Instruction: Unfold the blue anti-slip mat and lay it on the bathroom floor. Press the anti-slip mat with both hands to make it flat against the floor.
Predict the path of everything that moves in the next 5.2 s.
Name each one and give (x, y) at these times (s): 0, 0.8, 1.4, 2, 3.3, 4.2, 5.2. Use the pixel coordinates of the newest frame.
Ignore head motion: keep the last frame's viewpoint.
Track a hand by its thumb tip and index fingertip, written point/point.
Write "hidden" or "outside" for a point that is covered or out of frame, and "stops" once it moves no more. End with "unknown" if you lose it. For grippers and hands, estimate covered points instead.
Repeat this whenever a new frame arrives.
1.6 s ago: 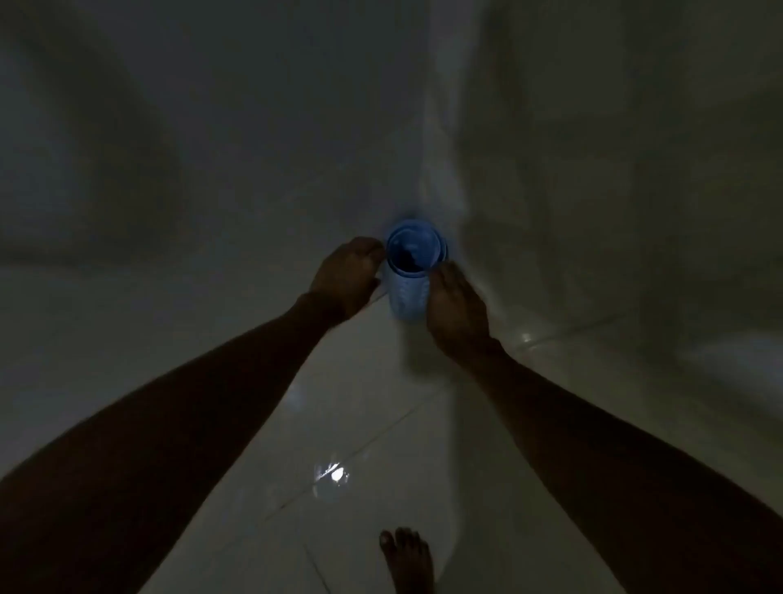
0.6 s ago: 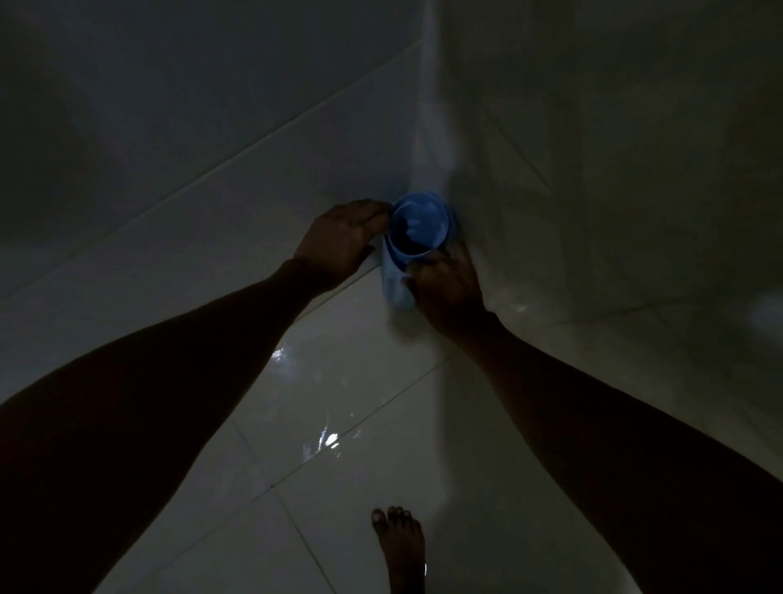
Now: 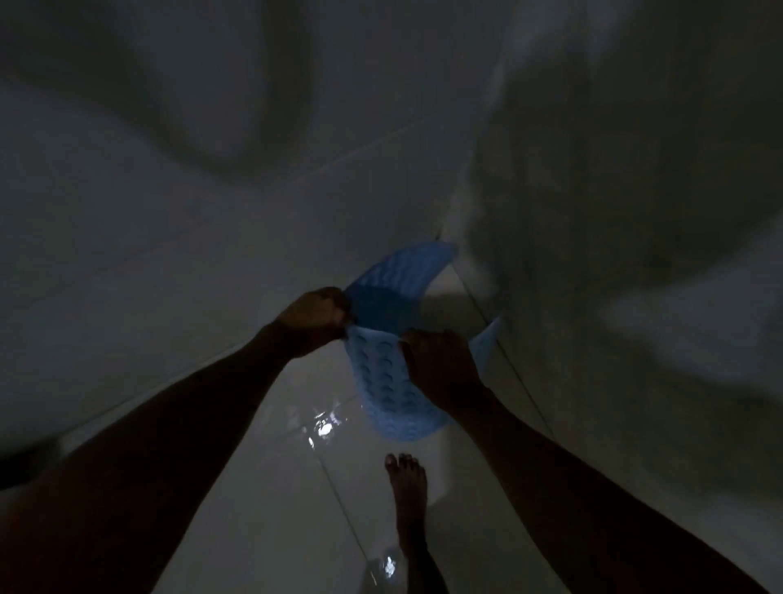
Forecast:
blue anti-slip mat: (389, 374) (197, 584) (226, 525) (325, 471) (341, 509) stops
left hand: (336, 340)/(342, 326) outside outside/(103, 576) (284, 589)/(285, 552) (284, 489)/(265, 472) (289, 499)/(271, 483) (292, 505)/(273, 490)
right hand: (407, 354)/(406, 354) (253, 583)/(265, 555) (305, 520)/(302, 490) (403, 511)/(393, 500) (336, 454)/(336, 428) (343, 466)/(342, 439) (348, 469)/(346, 443)

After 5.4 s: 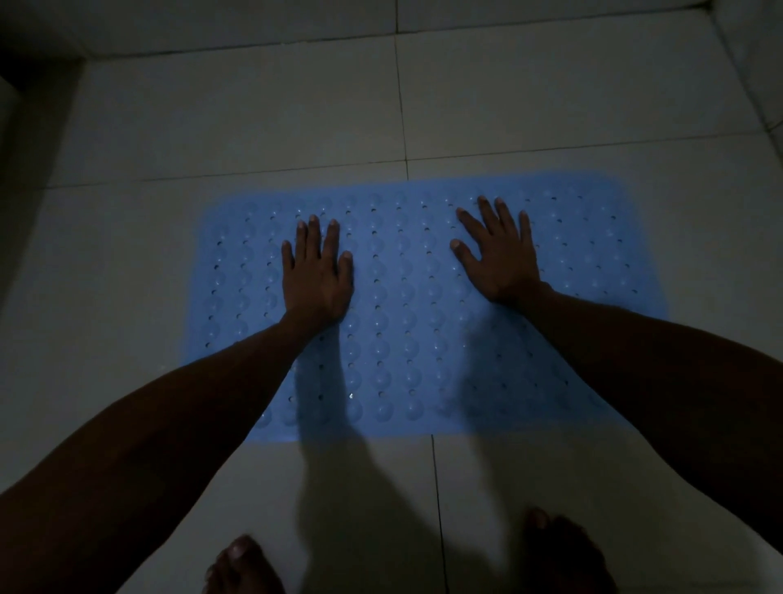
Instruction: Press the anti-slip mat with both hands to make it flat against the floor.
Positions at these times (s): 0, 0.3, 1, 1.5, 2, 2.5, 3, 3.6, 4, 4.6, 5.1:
left hand: (347, 252)/(329, 221) (348, 253)/(330, 222) (220, 231)/(202, 208) (217, 228)/(178, 197) (223, 232)/(149, 202) (223, 244)/(155, 205) (224, 254)/(167, 211) (217, 275)/(169, 217) (223, 277)/(174, 228) (222, 301)/(177, 234) (218, 302)/(176, 243)
right hand: (457, 241)/(467, 210) (457, 242)/(466, 211) (254, 204)/(284, 178) (250, 211)/(300, 169) (250, 214)/(295, 175) (252, 229)/(300, 182) (245, 238)/(294, 188) (251, 249)/(296, 207) (242, 277)/(294, 210) (240, 278)/(289, 215) (238, 300)/(282, 231)

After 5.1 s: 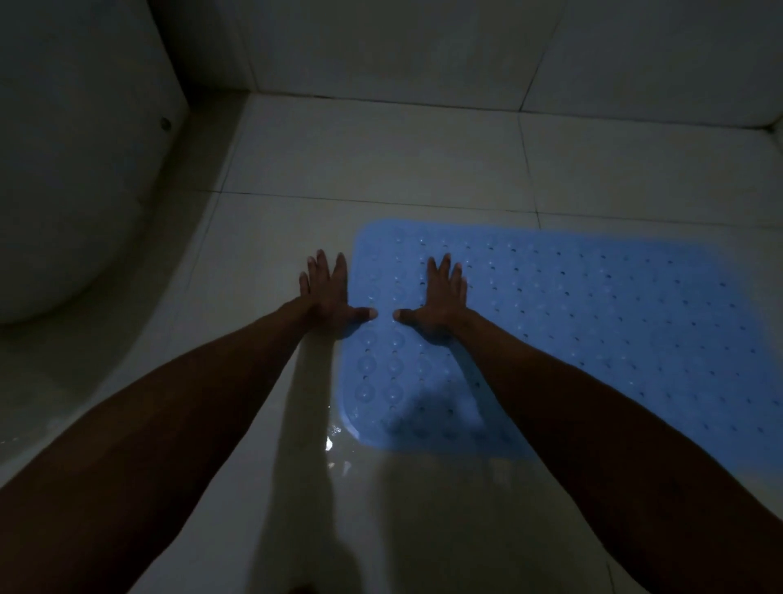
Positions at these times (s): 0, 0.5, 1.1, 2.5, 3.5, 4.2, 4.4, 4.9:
left hand: (378, 312)/(336, 254) (375, 342)/(339, 257) (374, 363)/(335, 285) (377, 393)/(341, 301) (403, 421)/(355, 322) (435, 396)/(371, 307) stops
right hand: (391, 313)/(434, 257) (392, 315)/(432, 265) (394, 337)/(432, 278) (391, 395)/(433, 307) (418, 431)/(448, 327) (439, 425)/(475, 333) (443, 428)/(474, 336) (447, 406)/(481, 318)

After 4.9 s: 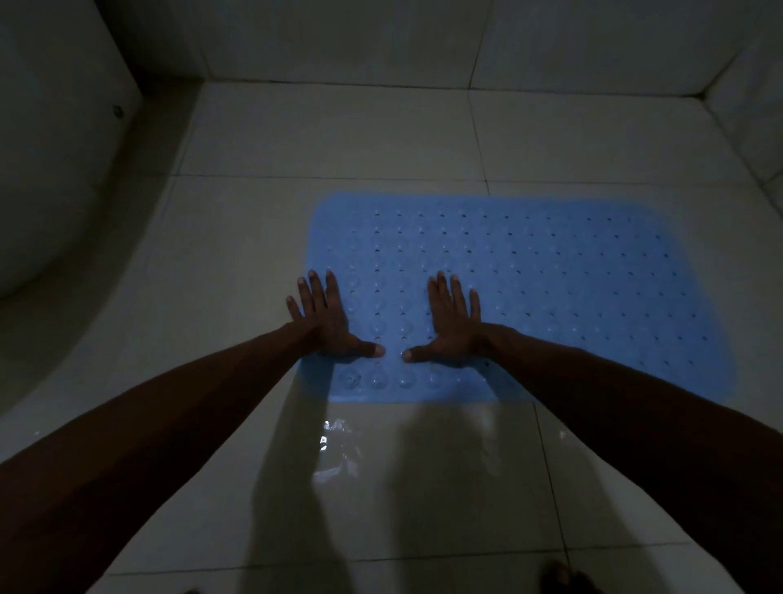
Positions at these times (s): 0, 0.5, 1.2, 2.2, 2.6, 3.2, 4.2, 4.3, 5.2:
left hand: (386, 353)/(329, 272) (384, 331)/(325, 272) (384, 325)/(321, 249) (385, 301)/(327, 232) (381, 287)/(332, 237) (380, 279)/(331, 236) (372, 253)/(328, 205) (377, 254)/(338, 206) (370, 238)/(331, 203)
right hand: (401, 359)/(433, 279) (400, 356)/(441, 266) (401, 330)/(451, 256) (397, 304)/(448, 241) (399, 298)/(444, 240) (401, 286)/(448, 237) (397, 261)/(447, 214) (397, 256)/(447, 215) (396, 242)/(455, 206)

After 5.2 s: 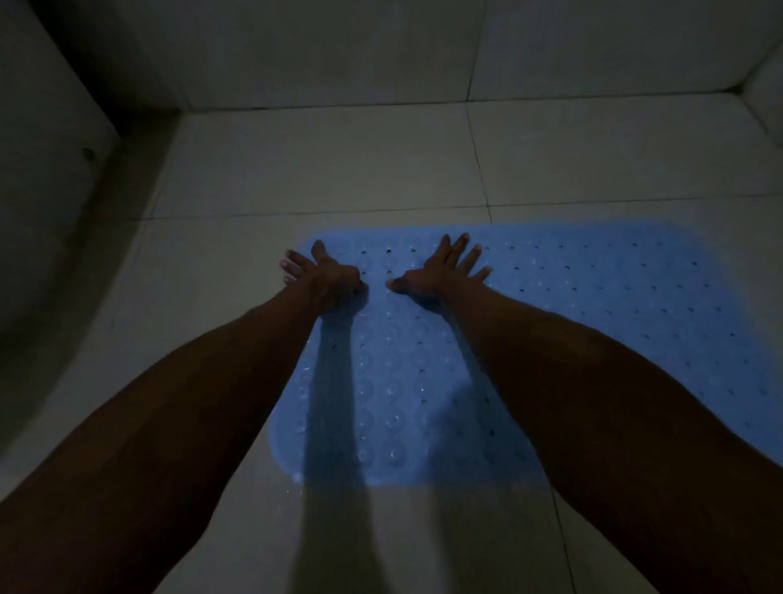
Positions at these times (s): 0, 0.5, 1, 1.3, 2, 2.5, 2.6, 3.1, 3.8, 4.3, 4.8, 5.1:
left hand: (357, 279)/(314, 241) (364, 283)/(311, 227) (364, 254)/(295, 221) (365, 259)/(294, 218) (367, 240)/(300, 216) (409, 235)/(378, 212) (411, 236)/(376, 210) (412, 236)/(376, 209) (414, 263)/(373, 207) (415, 261)/(373, 216) (421, 279)/(379, 227) (419, 276)/(385, 233)
right hand: (385, 285)/(452, 238) (382, 266)/(449, 241) (384, 266)/(466, 225) (378, 240)/(458, 224) (382, 246)/(458, 207) (436, 245)/(469, 214) (436, 244)/(470, 211) (438, 244)/(491, 208) (436, 239)/(493, 215) (436, 263)/(496, 221) (438, 256)/(492, 227) (438, 279)/(491, 230)

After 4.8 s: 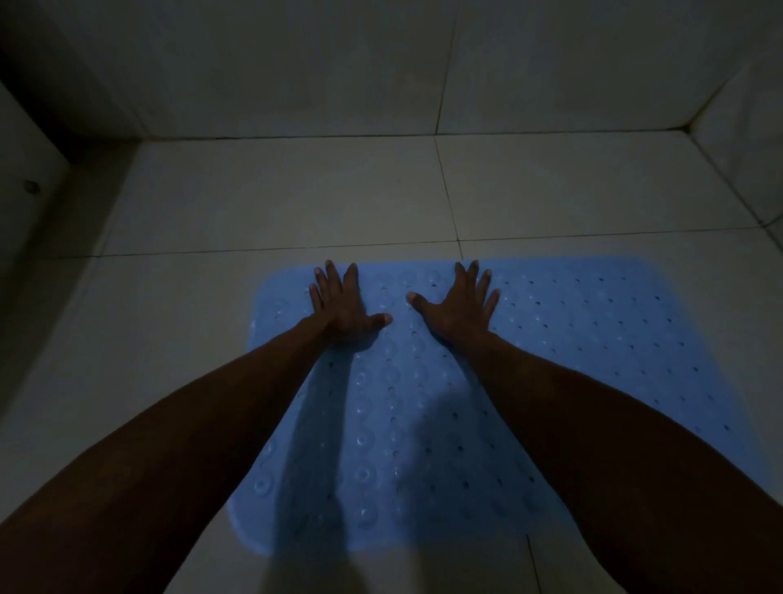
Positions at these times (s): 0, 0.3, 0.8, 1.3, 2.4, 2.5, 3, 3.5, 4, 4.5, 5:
left hand: (393, 318)/(349, 263) (390, 315)/(355, 270) (395, 342)/(355, 272) (394, 339)/(375, 291) (402, 393)/(382, 309) (402, 396)/(381, 309) (405, 402)/(377, 324) (403, 436)/(375, 336) (406, 443)/(372, 344) (408, 464)/(375, 353) (408, 477)/(381, 375)
right hand: (410, 294)/(463, 263) (410, 318)/(462, 266) (411, 317)/(463, 275) (413, 342)/(438, 285) (413, 367)/(442, 303) (416, 365)/(441, 309) (414, 397)/(437, 315) (414, 396)/(441, 328) (415, 432)/(438, 331) (419, 427)/(450, 347) (424, 468)/(455, 359)

